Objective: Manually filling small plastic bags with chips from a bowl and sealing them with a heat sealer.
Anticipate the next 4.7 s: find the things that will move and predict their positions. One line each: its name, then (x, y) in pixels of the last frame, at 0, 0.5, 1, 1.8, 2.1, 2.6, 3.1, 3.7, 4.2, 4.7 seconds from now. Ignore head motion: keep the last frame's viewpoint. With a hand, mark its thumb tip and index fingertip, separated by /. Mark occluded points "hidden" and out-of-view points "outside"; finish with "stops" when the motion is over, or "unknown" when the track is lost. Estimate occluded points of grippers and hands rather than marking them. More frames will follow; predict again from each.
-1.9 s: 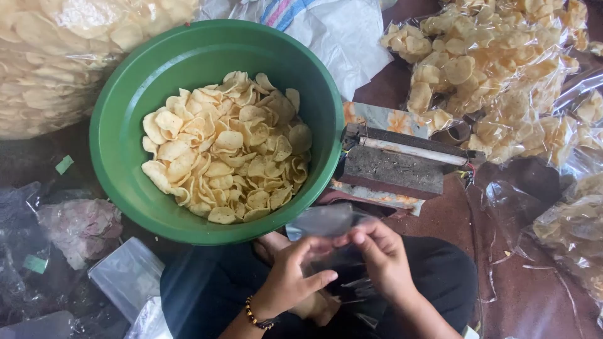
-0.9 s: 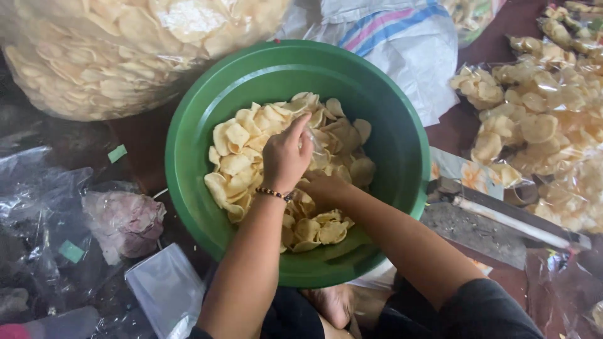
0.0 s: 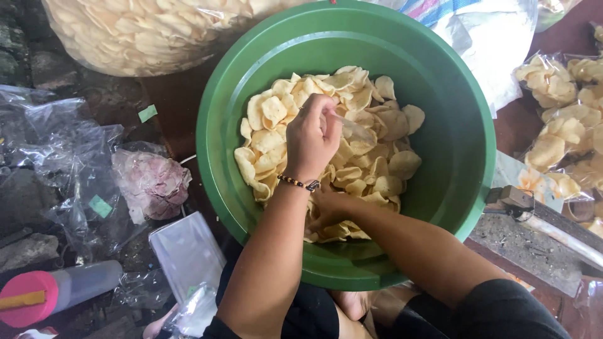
small clear plastic bag: (351, 130) (346, 127) (364, 161) (370, 177) (346, 184) (385, 174) (384, 180) (392, 182) (397, 176) (399, 170)
handful of pale yellow chips: hidden hidden (426, 167) (430, 172) (395, 189) (480, 148) (441, 161) (427, 158) (440, 165) (407, 167)
left hand: (330, 111)/(336, 108) (328, 115)/(335, 117) (355, 142)/(365, 142) (388, 182)/(399, 160) (408, 166)/(414, 156) (381, 148)/(394, 152) (385, 163)/(406, 138) (389, 168)/(411, 140) stops
right hand: (308, 235)/(314, 203) (312, 207)/(305, 187) (428, 185)/(427, 150) (424, 203)/(424, 170) (398, 211)/(390, 170) (457, 162)/(480, 141) (427, 177)/(435, 160) (425, 177)/(428, 149) (463, 156)/(452, 137) (418, 164)/(416, 140)

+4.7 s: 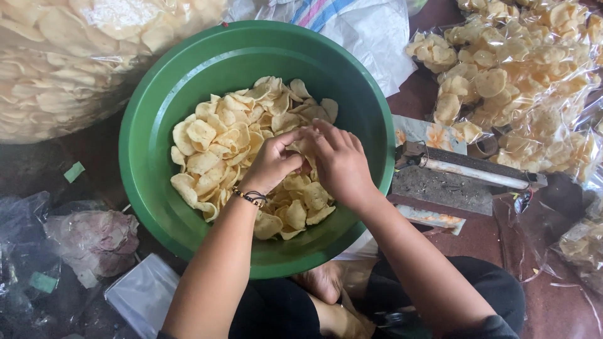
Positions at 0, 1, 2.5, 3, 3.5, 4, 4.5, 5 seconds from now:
small clear plastic bag: (307, 160) (282, 136) (309, 150) (293, 150) (291, 148) (292, 146) (292, 143) (285, 146)
handful of pale yellow chips: hidden hidden (319, 110) (295, 130) (290, 132) (289, 134) hidden hidden
left hand: (301, 160)/(310, 132) (269, 137)/(275, 107) (294, 150)/(303, 126) (285, 133)/(285, 105) (282, 137)/(286, 106) (283, 137)/(287, 106) (282, 136)/(284, 103) (275, 136)/(278, 103)
right hand: (316, 151)/(307, 130) (316, 180)/(310, 175) (315, 113)/(328, 88) (289, 145)/(287, 130) (295, 132)/(294, 126) (289, 133)/(289, 123) (293, 132)/(292, 126) (281, 152)/(284, 137)

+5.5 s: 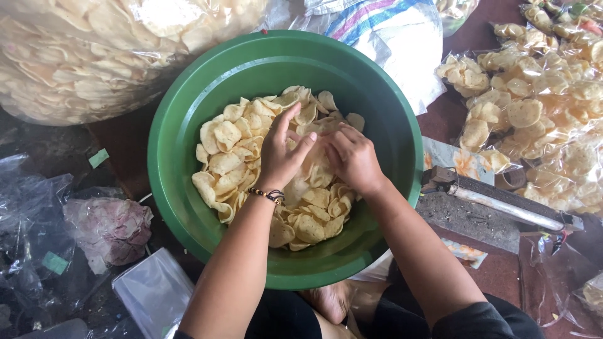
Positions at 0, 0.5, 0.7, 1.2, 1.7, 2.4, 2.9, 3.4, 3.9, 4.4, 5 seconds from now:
small clear plastic bag: (311, 169) (318, 183) (318, 181) (319, 178) (313, 169) (314, 169) (313, 176) (311, 178) (317, 173) (296, 132) (288, 123)
left hand: (315, 135)/(299, 102) (335, 160)/(335, 136) (330, 165)/(328, 143) (326, 159)/(326, 147) (326, 151)/(318, 130) (329, 150)/(320, 125) (322, 142)/(324, 128) (310, 128)/(326, 115) (329, 159)/(329, 151) (298, 124)/(280, 114) (290, 124)/(277, 108)
right hand: (325, 141)/(323, 140) (344, 133)/(342, 136) (342, 129)/(342, 132) (340, 129)/(337, 132) (336, 133)/(332, 131) (334, 135)/(336, 129) (330, 135)/(329, 136) (330, 141)/(332, 141) (343, 131)/(345, 133) (347, 131)/(345, 130) (332, 206)/(337, 204)

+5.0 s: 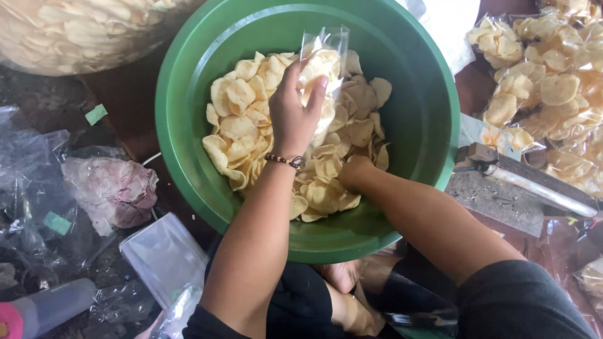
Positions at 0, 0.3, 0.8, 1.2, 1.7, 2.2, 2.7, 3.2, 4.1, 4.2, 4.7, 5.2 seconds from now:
small clear plastic bag: (320, 80) (322, 73) (329, 70) (328, 71) (322, 69) (349, 135) (354, 151) (412, 191) (499, 275) (514, 280) (516, 267) (526, 239)
left hand: (323, 82)/(308, 62) (324, 81)/(302, 54) (328, 83)/(307, 52) (328, 84)/(308, 53) (321, 81)/(302, 51) (359, 130)/(357, 107) (370, 150)/(370, 119) (443, 190)/(449, 159) (507, 227)/(502, 237) (518, 234)/(505, 242) (500, 227)/(500, 224) (492, 222)/(503, 223)
right hand: (349, 176)/(353, 175) (344, 149)/(347, 153) (325, 166)/(310, 161) (305, 185)/(312, 178) (331, 144)/(321, 143) (391, 92)/(386, 85) (401, 135)/(392, 127) (472, 186)/(472, 181) (553, 256)/(551, 263) (564, 261)/(564, 270) (548, 264)/(559, 268) (542, 249)/(545, 248)

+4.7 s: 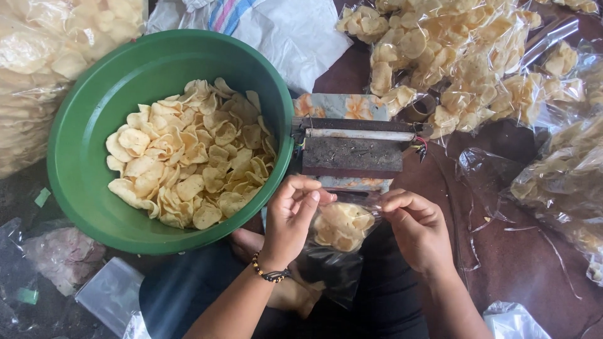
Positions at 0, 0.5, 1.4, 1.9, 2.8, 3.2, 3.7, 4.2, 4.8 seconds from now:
small clear plastic bag: (345, 222) (359, 196) (355, 184) (353, 187) (317, 235) (337, 254) (422, 159) (551, 81) (551, 81)
small clear plastic bag: hidden hidden hidden hidden hidden hidden hidden (332, 281) (319, 292)
left hand: (318, 193)/(320, 190) (329, 189)/(336, 188) (333, 147)/(334, 149) (333, 153)/(335, 154) (270, 240)/(272, 204) (303, 311)/(289, 271) (316, 282)/(314, 235) (356, 291)/(360, 288) (319, 275)/(314, 260)
right hand: (386, 210)/(389, 211) (385, 198)/(384, 197) (385, 149)/(383, 152) (386, 155)/(385, 158) (309, 282)/(313, 238) outside/(295, 304) (428, 207)/(401, 179) (390, 221)/(378, 205) (327, 276)/(331, 275)

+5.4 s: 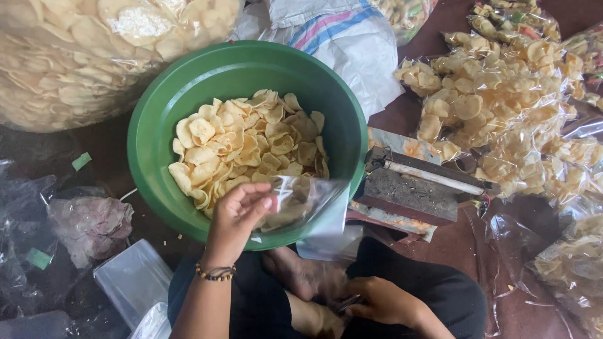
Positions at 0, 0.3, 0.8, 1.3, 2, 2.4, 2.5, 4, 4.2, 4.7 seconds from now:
small clear plastic bag: (297, 202) (241, 165) (263, 147) (270, 142) (269, 159) (271, 156) (274, 155) (273, 141) (272, 138) (274, 145)
handful of pale yellow chips: hidden hidden hidden hidden (262, 129) (265, 125) (268, 122) (271, 107) (272, 111) (268, 112)
left hand: (271, 206)/(271, 187) (230, 144)/(216, 114) (247, 134)/(250, 125) (250, 130)/(257, 132) (262, 154)/(262, 148) (265, 143)/(264, 131) (265, 143)/(268, 132) (262, 129)/(267, 108) (259, 126)/(267, 105) (268, 130)/(275, 114)
right hand: (352, 312)/(348, 303) (326, 260)/(318, 248) (288, 208)/(279, 176) (286, 240)/(266, 223) (261, 149)/(254, 113) (266, 127)/(262, 107) (267, 127)/(265, 103) (280, 126)/(278, 120) (286, 130)/(278, 126) (277, 125)/(264, 110)

